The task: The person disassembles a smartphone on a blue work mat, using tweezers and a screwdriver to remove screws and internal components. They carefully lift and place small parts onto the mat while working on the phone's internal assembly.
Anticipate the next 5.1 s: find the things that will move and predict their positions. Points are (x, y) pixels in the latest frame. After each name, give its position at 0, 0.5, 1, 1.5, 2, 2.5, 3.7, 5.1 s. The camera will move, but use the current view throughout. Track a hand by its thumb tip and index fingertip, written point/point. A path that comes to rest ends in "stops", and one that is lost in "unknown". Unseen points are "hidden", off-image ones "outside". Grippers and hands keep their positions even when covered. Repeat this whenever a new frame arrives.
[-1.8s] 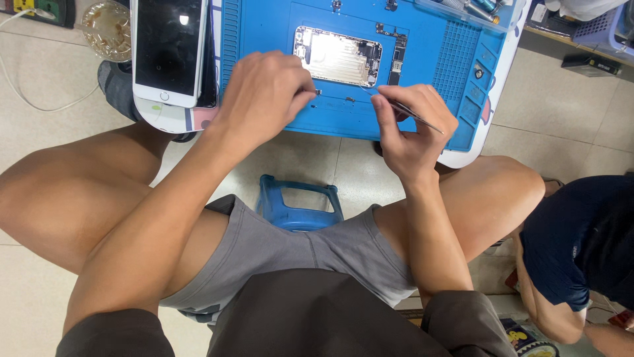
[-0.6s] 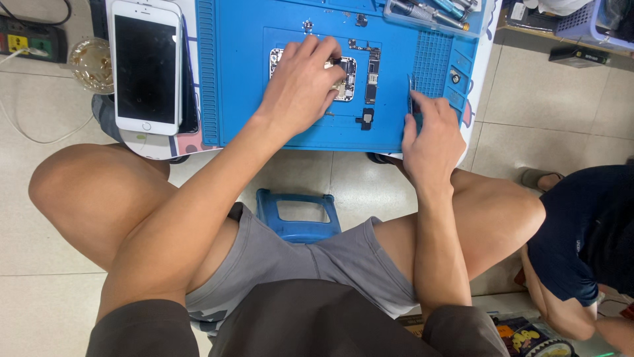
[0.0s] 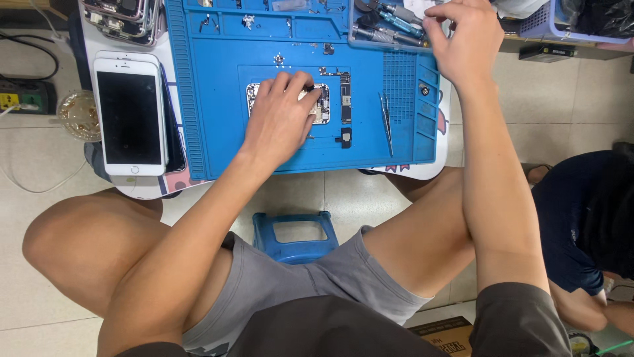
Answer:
gray metal precision screwdriver: (406, 17) (409, 13) (407, 90) (392, 89) (391, 87) (347, 99) (412, 0) (400, 8)
teal knurled precision screwdriver: (400, 25) (400, 25) (400, 25) (400, 25) (400, 25) (400, 25) (400, 25) (398, 90)
left hand: (311, 112)/(316, 91) (306, 110)/(310, 93) (310, 134)/(315, 114) (308, 123)/(311, 105) (307, 124)/(313, 106) (306, 126)/(315, 110) (307, 130)/(316, 112) (305, 127)/(314, 116)
right hand: (428, 16)/(428, 14) (427, 20)/(431, 16) (413, 79)/(415, 79) (379, 87)/(396, 74) (374, 86)/(402, 72) (335, 102)/(350, 83) outside/(419, 1) (395, 80)/(403, 84)

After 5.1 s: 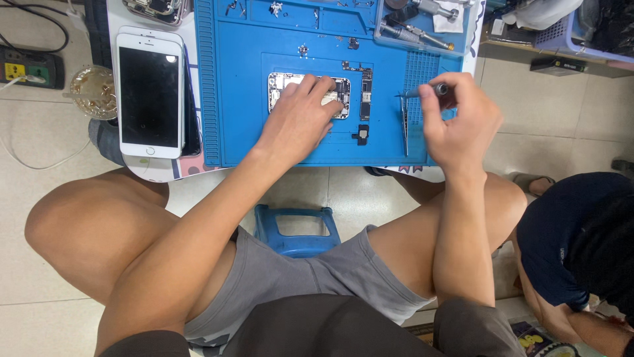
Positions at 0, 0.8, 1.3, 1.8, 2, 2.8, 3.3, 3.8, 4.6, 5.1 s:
teal knurled precision screwdriver: (428, 91) (371, 106) (366, 103) (366, 103) (361, 106) stops
right hand: (424, 81)/(432, 86) (361, 103)/(367, 103) (358, 100)/(365, 102) (358, 103)/(366, 98) (356, 99)/(361, 98) (352, 96)/(346, 75) (356, 105)/(353, 96) (353, 105)/(350, 92) (353, 108)/(350, 94) (352, 108)/(346, 97)

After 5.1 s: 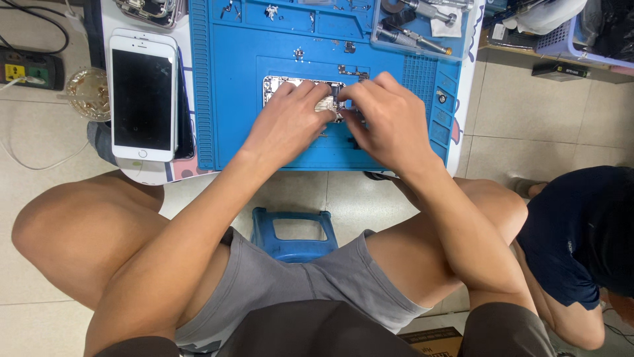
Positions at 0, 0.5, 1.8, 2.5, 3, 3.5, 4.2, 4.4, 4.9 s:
teal knurled precision screwdriver: (352, 110) (354, 113) (351, 107) (351, 109) (351, 107) (412, 114) (379, 307) (382, 315) (375, 322)
right hand: (347, 111)/(341, 98) (351, 114)/(344, 102) (362, 111)/(346, 94) (353, 113)/(347, 96) (357, 108)/(351, 98) (390, 105)/(405, 87) (361, 318)/(388, 292) (365, 331)/(394, 296) (356, 342)/(378, 291)

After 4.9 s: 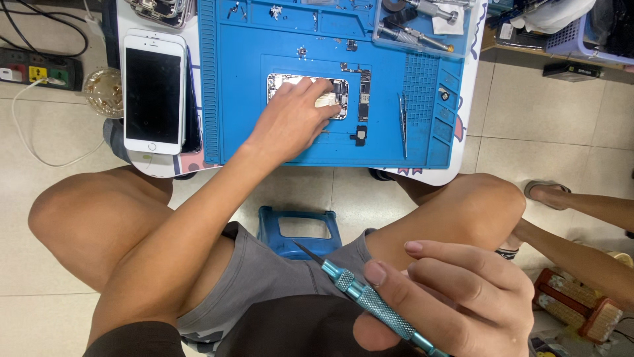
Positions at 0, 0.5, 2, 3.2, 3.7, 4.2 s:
gray metal precision screwdriver: (434, 11) (434, 11) (445, 6) (378, 97) (365, 94) (364, 94)
teal knurled precision screwdriver: (376, 305) (365, 310) (428, 26) stops
left hand: (324, 121)/(335, 111) (323, 117)/(335, 109) (328, 120)/(342, 105) stops
right hand: (357, 322)/(380, 274) (352, 336)/(364, 279) (449, 13)/(453, 2) (372, 92)/(377, 91) (357, 94)/(366, 91) (358, 93)/(367, 92)

